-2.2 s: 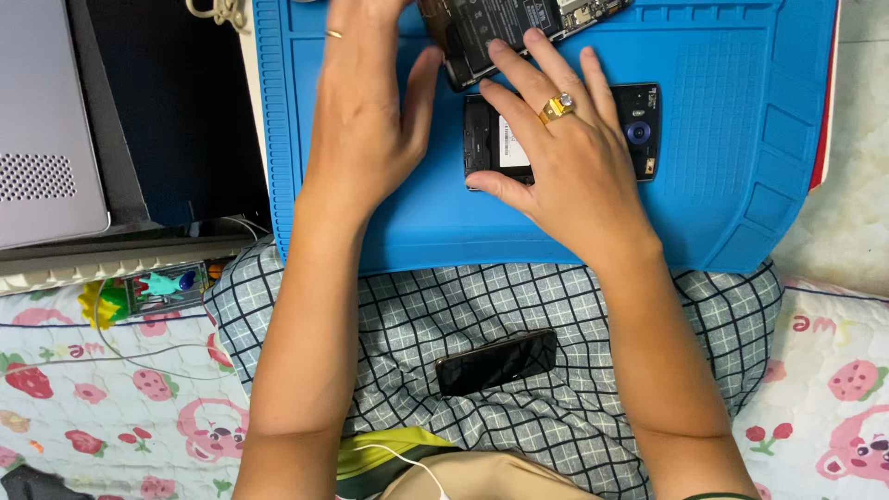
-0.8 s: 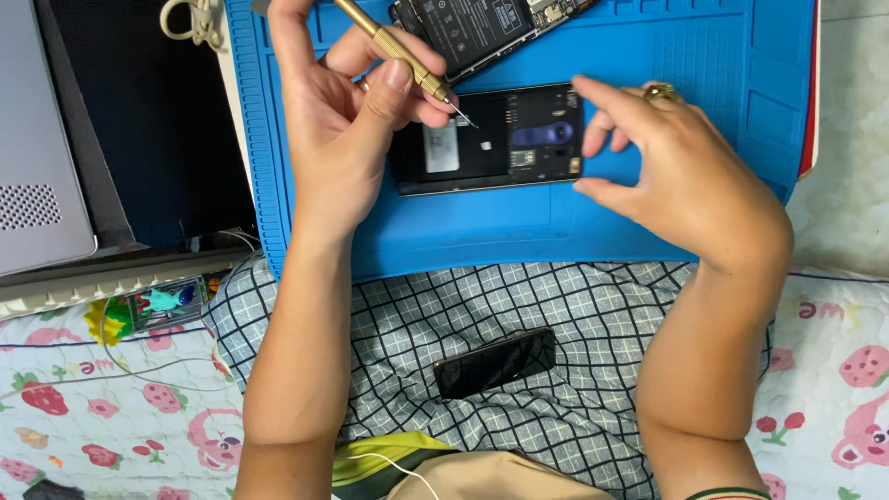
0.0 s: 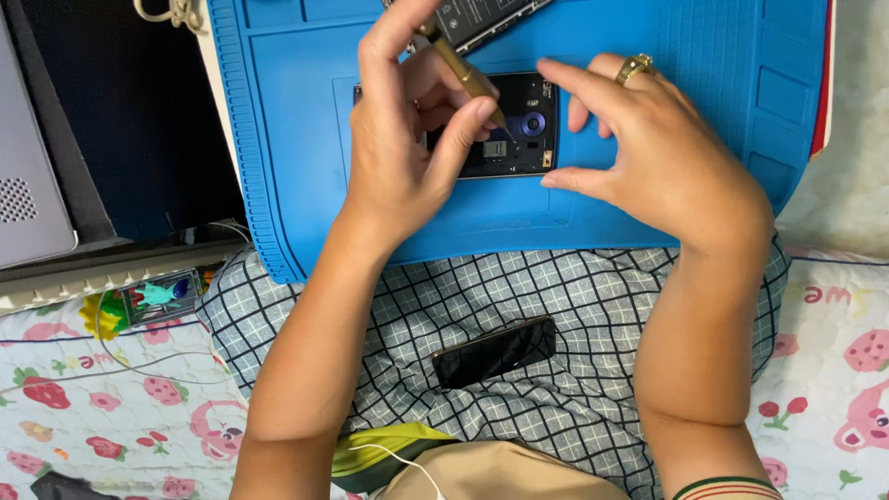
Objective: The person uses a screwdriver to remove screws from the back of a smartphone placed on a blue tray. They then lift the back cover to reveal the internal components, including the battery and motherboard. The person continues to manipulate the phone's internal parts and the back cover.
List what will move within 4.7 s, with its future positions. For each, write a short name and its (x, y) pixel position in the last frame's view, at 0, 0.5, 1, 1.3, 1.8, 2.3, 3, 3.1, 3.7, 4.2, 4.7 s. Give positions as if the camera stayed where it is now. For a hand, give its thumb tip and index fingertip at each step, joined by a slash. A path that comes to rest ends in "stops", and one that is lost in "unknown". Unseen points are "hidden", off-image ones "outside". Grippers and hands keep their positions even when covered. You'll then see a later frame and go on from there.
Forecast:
brass precision screwdriver: (463, 72) (520, 100) hidden hidden hidden hidden outside outside outside outside hidden
black backless phone with purple camera: (465, 128) (452, 127) (446, 123) (442, 125) (455, 123) (455, 118) (462, 127) stops
left hand: (487, 104)/(429, 8) (538, 142)/(515, 50) (547, 143)/(577, 100) (570, 145)/(616, 118) (576, 140)/(646, 125) (576, 155)/(624, 114) (348, 11)/outside outside outside outside outside
right hand: (552, 191)/(541, 78) (547, 189)/(536, 72) (544, 183)/(538, 71) (549, 177)/(539, 69) (559, 149)/(537, 70) (580, 164)/(547, 71) (552, 181)/(538, 75) (552, 181)/(537, 76) (483, 157)/(500, 44) (440, 177)/(451, 67) (438, 176)/(451, 71)

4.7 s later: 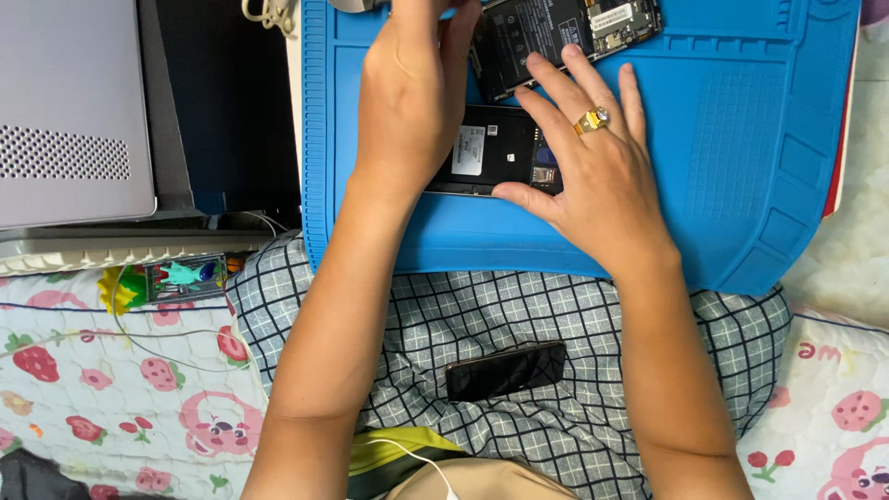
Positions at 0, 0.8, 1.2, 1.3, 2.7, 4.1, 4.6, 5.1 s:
brass precision screwdriver: hidden hidden hidden hidden (579, 53) hidden (655, 89) (522, 31)
black backless phone with purple camera: (507, 151) (507, 151) (507, 151) (507, 151) (507, 151) (487, 155) stops
left hand: (466, 19)/(460, 5) (471, 28)/(482, 2) (468, 28)/outside (468, 17)/(461, 33) (579, 90)/(576, 8) (640, 106)/(700, 68) (631, 104)/(688, 67) (627, 123)/(680, 76)
right hand: (488, 195)/(517, 103) (488, 193)/(517, 103) (488, 193)/(515, 104) (488, 192)/(515, 102) (597, 169)/(609, 103) (588, 171)/(612, 117) (590, 169)/(605, 113) (589, 171)/(608, 128)

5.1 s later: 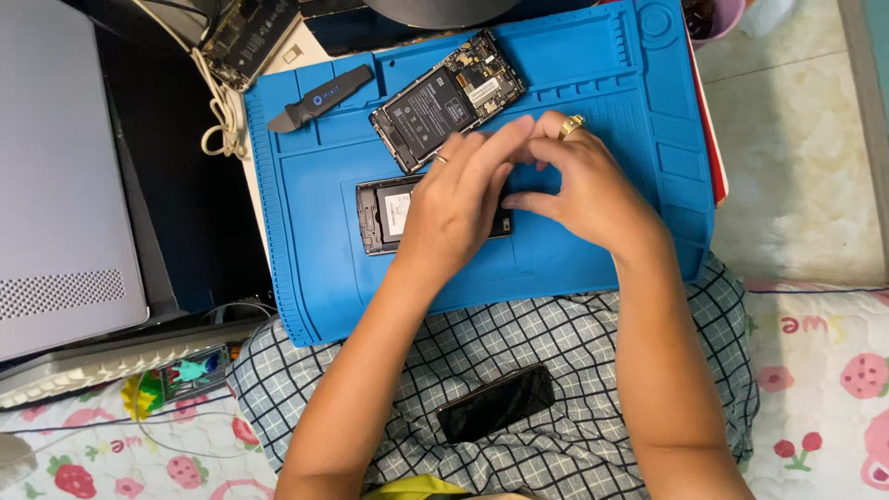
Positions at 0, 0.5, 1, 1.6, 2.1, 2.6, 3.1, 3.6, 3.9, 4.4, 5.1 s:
brass precision screwdriver: (396, 124) (300, 106) (298, 107) (329, 102) (345, 92) (330, 98) (336, 97) (340, 97) (332, 96) stops
left hand: (504, 167)/(521, 129) (307, 114)/(233, 77) (313, 115)/(251, 81) (342, 123)/(297, 71) (353, 112)/(342, 56) (349, 104)/(326, 65) (350, 104)/(324, 62) (349, 108)/(327, 61) (347, 111)/(320, 59) stops
right hand: (507, 207)/(512, 169) (506, 198)/(497, 171) (506, 183)/(495, 145) (487, 182)/(476, 145) stops

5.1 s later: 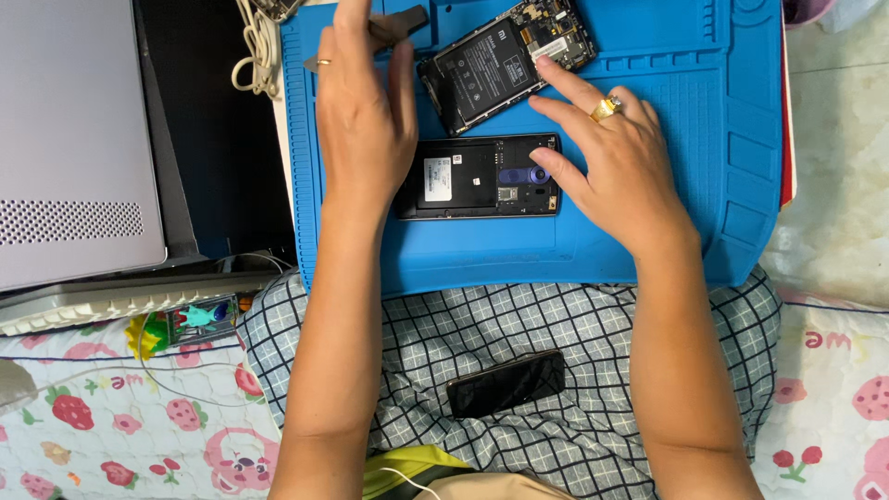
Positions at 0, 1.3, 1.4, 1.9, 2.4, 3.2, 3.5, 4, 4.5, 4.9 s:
brass precision screwdriver: (385, 32) (388, 64) (396, 66) (425, 82) (477, 120) (499, 133) (507, 139) hidden hidden hidden
left hand: (400, 49)/outside (396, 75)/(329, 7) (404, 79)/(341, 7) (433, 92)/(384, 27) (484, 132)/(463, 55) (502, 152)/(509, 74) (503, 160)/(519, 82) (552, 160)/(571, 159) (559, 159)/(555, 157) (538, 165)/(550, 179)
right hand: (536, 155)/(531, 108) (551, 147)/(534, 118) (554, 147)/(535, 118) (554, 149)/(546, 136) (547, 157)/(538, 137) (548, 153)/(540, 135) (550, 155)/(537, 135) (553, 152)/(553, 136) (552, 154)/(553, 144) (562, 162)/(543, 136)

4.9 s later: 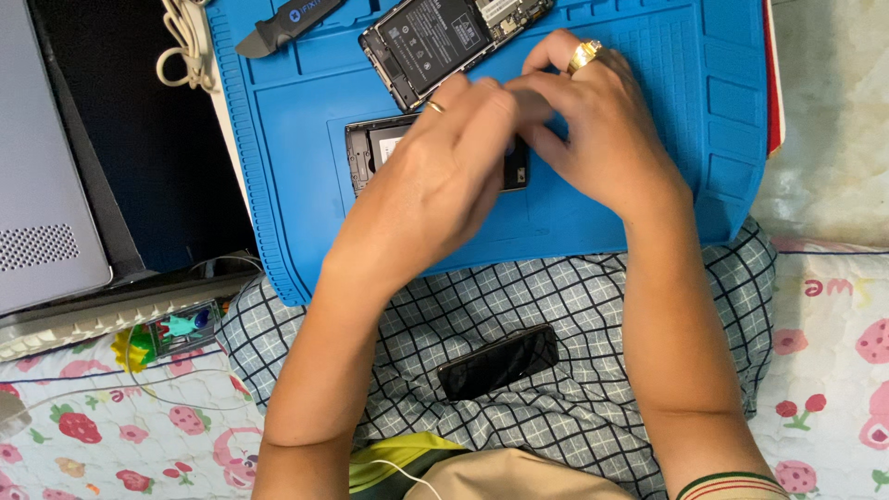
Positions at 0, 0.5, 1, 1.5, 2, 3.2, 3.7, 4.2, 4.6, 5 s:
brass precision screwdriver: hidden hidden hidden hidden (472, 136) hidden (491, 136) (487, 162) hidden hidden
opened phone with exposed motherboard: (456, 31) (456, 31) (456, 31) (456, 31) (456, 31) (496, 20) (586, 51) (607, 51) (618, 63) (570, 75)
black Mi phone battery: (435, 39) (435, 39) (435, 39) (435, 39) (435, 39) (462, 39) (492, 73) (523, 110) (392, 37) (401, 27)
left hand: (490, 141)/(503, 155) (485, 134)/(537, 120) (467, 162)/(557, 121) (480, 169)/(559, 117) (478, 158)/(548, 77) (463, 111)/outside (558, 156)/(549, 93) (556, 162)/(532, 170) (407, 70)/(377, 48) (432, 26)/outside
right hand: (530, 131)/(506, 104) (524, 124)/(521, 111) (528, 122)/(493, 108) (524, 122)/(495, 105) (528, 121)/(509, 103) (530, 92)/(498, 96) (565, 124)/(565, 26) (571, 117)/outside (656, 27)/(549, 28) (559, 76)/(536, 25)

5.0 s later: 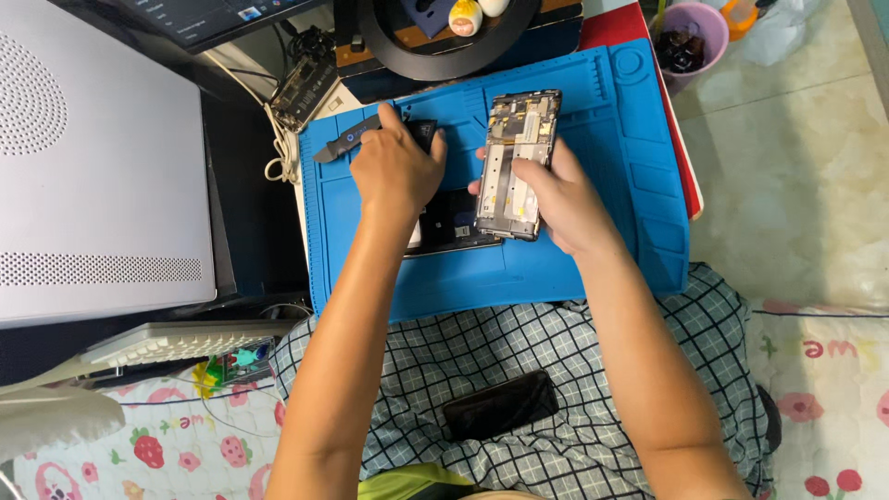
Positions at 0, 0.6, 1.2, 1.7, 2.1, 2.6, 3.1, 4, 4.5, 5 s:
brass precision screwdriver: hidden hidden hidden (336, 182) (336, 169) (360, 162) (391, 167) (405, 165) (398, 166) (378, 168)
opened phone with exposed motherboard: (518, 164) (517, 165) (504, 191) (494, 217) stops
left hand: (442, 138)/(382, 117) (446, 162)/(381, 116) (336, 148)/(344, 138) (311, 160)/(301, 154) (338, 164)/(311, 157) (385, 170)/(333, 141) (411, 180)/(370, 147) (411, 178)/(397, 150) (411, 179)/(389, 155) (386, 172)/(356, 162)
right hand: (512, 165)/(499, 135) (523, 165)/(512, 152) (507, 184)/(505, 141) (489, 213)/(478, 180) (491, 262)/(475, 196) (490, 257)/(470, 190) stops

